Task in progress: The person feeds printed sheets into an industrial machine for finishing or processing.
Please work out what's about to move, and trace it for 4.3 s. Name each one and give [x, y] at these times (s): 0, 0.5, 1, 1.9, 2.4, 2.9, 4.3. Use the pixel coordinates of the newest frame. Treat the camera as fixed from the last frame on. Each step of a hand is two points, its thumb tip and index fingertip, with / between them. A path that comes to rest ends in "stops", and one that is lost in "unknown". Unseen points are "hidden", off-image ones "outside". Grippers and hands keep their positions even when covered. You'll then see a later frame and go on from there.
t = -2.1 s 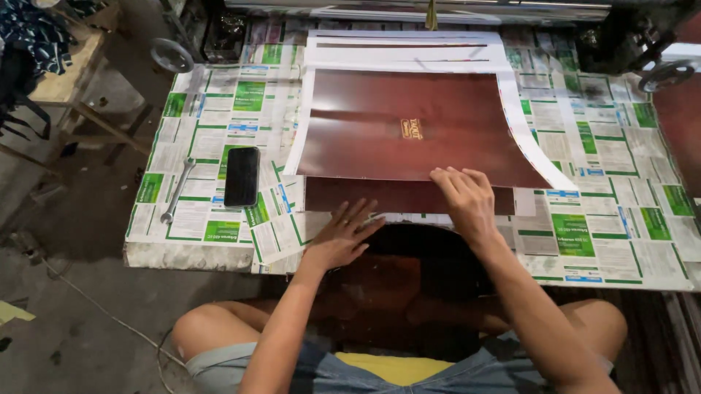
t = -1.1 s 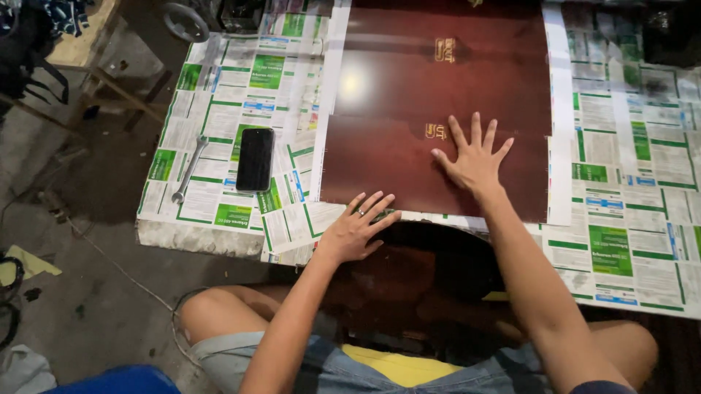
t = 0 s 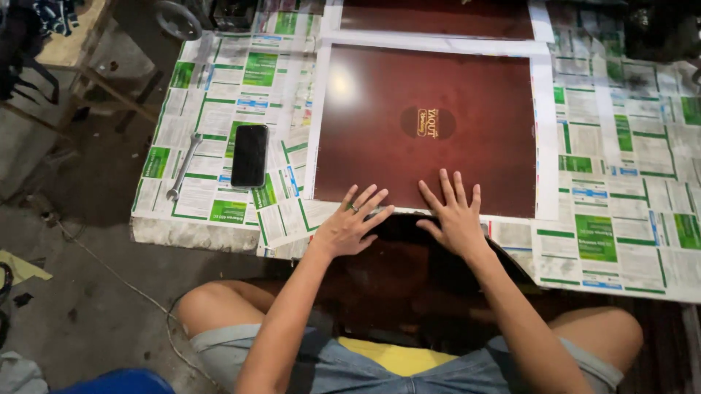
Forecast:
maroon printed sheet: [427, 125] [431, 125] [429, 100] [430, 24] [433, 6] [433, 6] hidden
maroon printed sheet: hidden [424, 132] [424, 132] [424, 132] [424, 132] [424, 132] [431, 70]
right hand: [416, 224]/[423, 182] [459, 191]/[438, 168] [417, 207]/[430, 171] [412, 120]/[430, 86] [402, 175]/[422, 129] [419, 221]/[414, 179] [415, 169]/[433, 133]

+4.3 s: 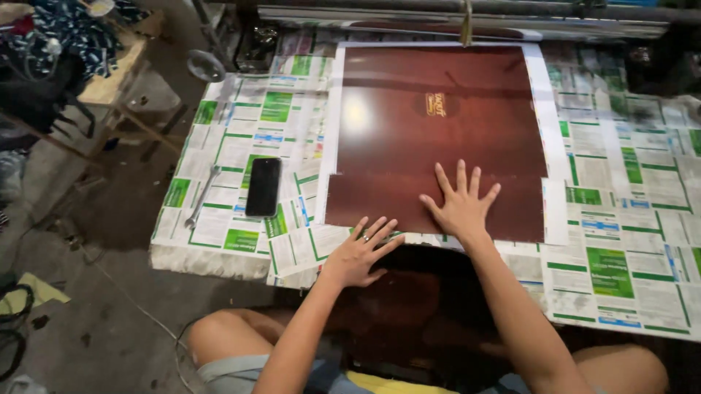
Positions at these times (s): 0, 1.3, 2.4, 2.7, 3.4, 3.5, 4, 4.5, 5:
maroon printed sheet: [436, 107] [445, 53] hidden hidden hidden hidden hidden hidden hidden
maroon printed sheet: [434, 206] [434, 206] [436, 146] [434, 137] [443, 85] [443, 79] [441, 60] [443, 52] hidden
left hand: [384, 271]/[402, 235] [383, 272]/[402, 237] [384, 272]/[405, 244] [384, 273]/[400, 233] [386, 274]/[400, 235] [386, 274]/[400, 234] [385, 273]/[400, 235] [385, 273]/[402, 234] [387, 275]/[410, 253]
right hand: [423, 199]/[440, 165] [422, 251]/[429, 205] [463, 217]/[445, 194] [429, 225]/[435, 195] [424, 173]/[443, 141] [425, 165]/[443, 135] [423, 158]/[442, 128] [430, 251]/[434, 212] [446, 235]/[440, 207]

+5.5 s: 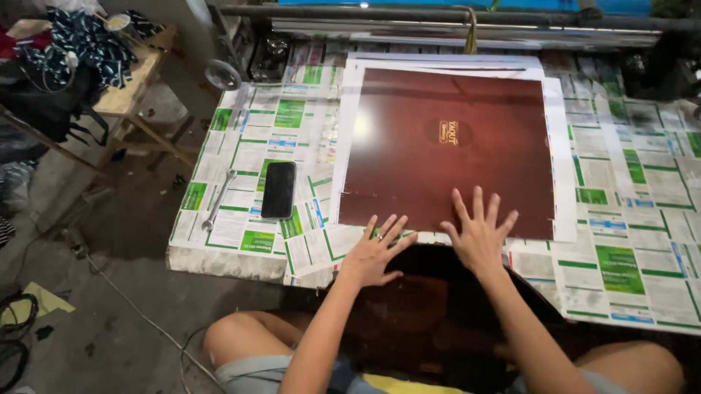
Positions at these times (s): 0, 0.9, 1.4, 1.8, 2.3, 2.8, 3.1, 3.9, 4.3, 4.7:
maroon printed sheet: [449, 135] [447, 75] [451, 55] [451, 55] hidden hidden hidden hidden hidden hidden
maroon printed sheet: [441, 221] [441, 221] [441, 221] [441, 221] [445, 138] [444, 118] [447, 93] [446, 58] [446, 58] hidden
maroon printed sheet: hidden hidden hidden hidden [446, 164] [446, 164] [446, 164] [446, 164] [446, 164] [411, 180]
left hand: [399, 272]/[414, 231] [399, 273]/[412, 231] [400, 271]/[414, 231] [401, 273]/[419, 238] [400, 269]/[414, 227] [400, 269]/[414, 227] [400, 270]/[413, 228] [401, 268]/[415, 227] [402, 272]/[414, 230] [403, 279]/[418, 246]
right hand: [441, 223]/[453, 191] [439, 158]/[454, 127] [427, 224]/[446, 182] [451, 242]/[444, 206] [452, 223]/[451, 195] [433, 213]/[448, 179] [436, 180]/[450, 147] [430, 205]/[447, 168] [448, 246]/[445, 209] [485, 224]/[466, 195]

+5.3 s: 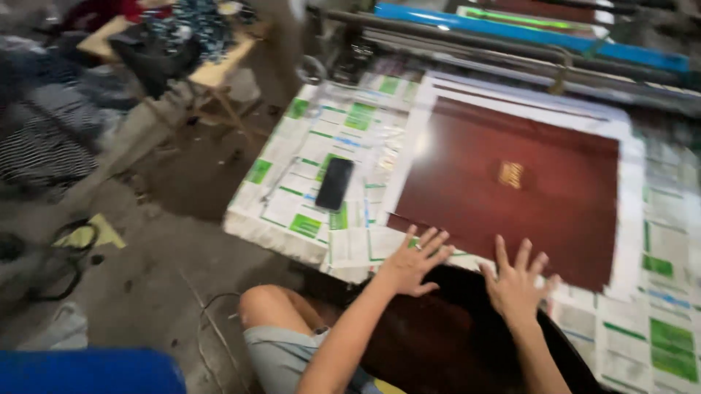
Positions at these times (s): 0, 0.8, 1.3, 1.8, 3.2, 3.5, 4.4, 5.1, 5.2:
maroon printed sheet: [510, 175] [530, 121] [526, 116] [532, 113] hidden hidden hidden hidden hidden
maroon printed sheet: hidden [508, 202] [508, 202] [508, 202] [519, 156] [520, 133] [547, 104] hidden hidden
maroon printed sheet: hidden hidden hidden hidden [501, 232] [501, 232] [501, 232] [547, 182] [538, 174]
left hand: [436, 287]/[453, 247] [435, 290]/[454, 252] [435, 288]/[454, 252] [437, 286]/[456, 250] [440, 283]/[450, 244] [442, 282]/[448, 245] [443, 278]/[452, 239] [444, 272]/[456, 244] [438, 274]/[450, 240]
right hand: [486, 265]/[505, 237] [496, 197]/[520, 173] [498, 195]/[523, 172] [476, 256]/[504, 223] [486, 247]/[509, 219] [496, 213]/[521, 185] [469, 268]/[498, 232] [512, 254]/[516, 228] [483, 266]/[497, 237]

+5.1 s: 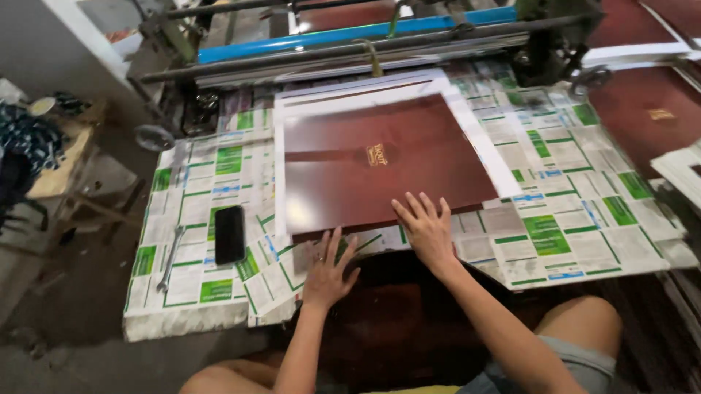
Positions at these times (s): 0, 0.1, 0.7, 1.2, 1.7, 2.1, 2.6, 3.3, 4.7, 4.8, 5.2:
maroon printed sheet: [378, 156] [373, 152] [364, 117] [361, 103] [361, 86] [361, 86] hidden hidden hidden hidden hidden
maroon printed sheet: hidden hidden [339, 171] [339, 171] [339, 171] [339, 171] [343, 157] [354, 124] [356, 83] [356, 83] hidden
maroon printed sheet: hidden hidden hidden hidden hidden hidden [384, 210] [384, 210] [384, 210] [370, 159] [367, 143]
right hand: [404, 222]/[395, 200] [389, 243]/[387, 213] [378, 199]/[383, 167] [375, 182]/[380, 150] [376, 215]/[384, 176] [390, 232]/[389, 192] [395, 203]/[392, 185] [379, 200]/[387, 166] [391, 226]/[383, 197] [393, 219]/[384, 196] [385, 215]/[384, 188]

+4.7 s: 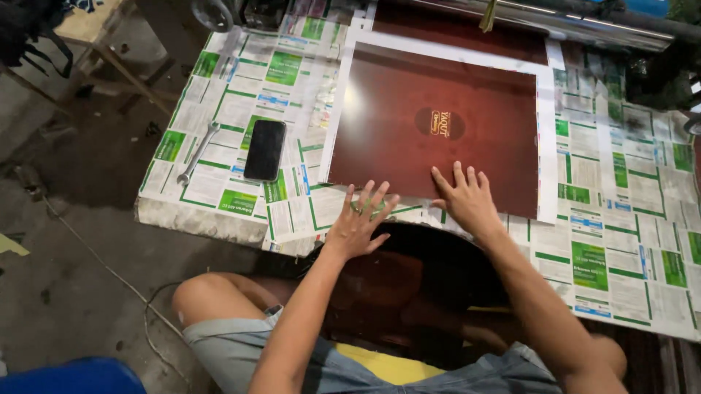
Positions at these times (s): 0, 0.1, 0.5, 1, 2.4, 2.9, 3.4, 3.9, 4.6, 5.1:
maroon printed sheet: [440, 125] [440, 122] [445, 104] [449, 84] [458, 31] hidden hidden hidden hidden hidden
maroon printed sheet: hidden hidden hidden [433, 177] [433, 177] [452, 105] [453, 99] [461, 65] [463, 28] [463, 28]
maroon printed sheet: hidden hidden hidden hidden hidden [437, 177] [437, 177] [437, 177] [437, 177] [443, 116]
left hand: [386, 235]/[391, 195] [388, 235]/[396, 199] [386, 233]/[390, 190] [385, 234]/[389, 189] [386, 232]/[392, 191] [389, 231]/[388, 185] [379, 228]/[389, 190] [377, 231]/[390, 190] [375, 230]/[388, 190] [376, 222]/[397, 192]
right hand: [432, 200]/[435, 167] [437, 194]/[437, 167] [430, 187]/[441, 158] [424, 170]/[446, 139] [433, 199]/[438, 160] [459, 180]/[451, 163] [436, 194]/[453, 162] [438, 162]/[456, 130] [428, 160]/[450, 125] [446, 191]/[445, 160]

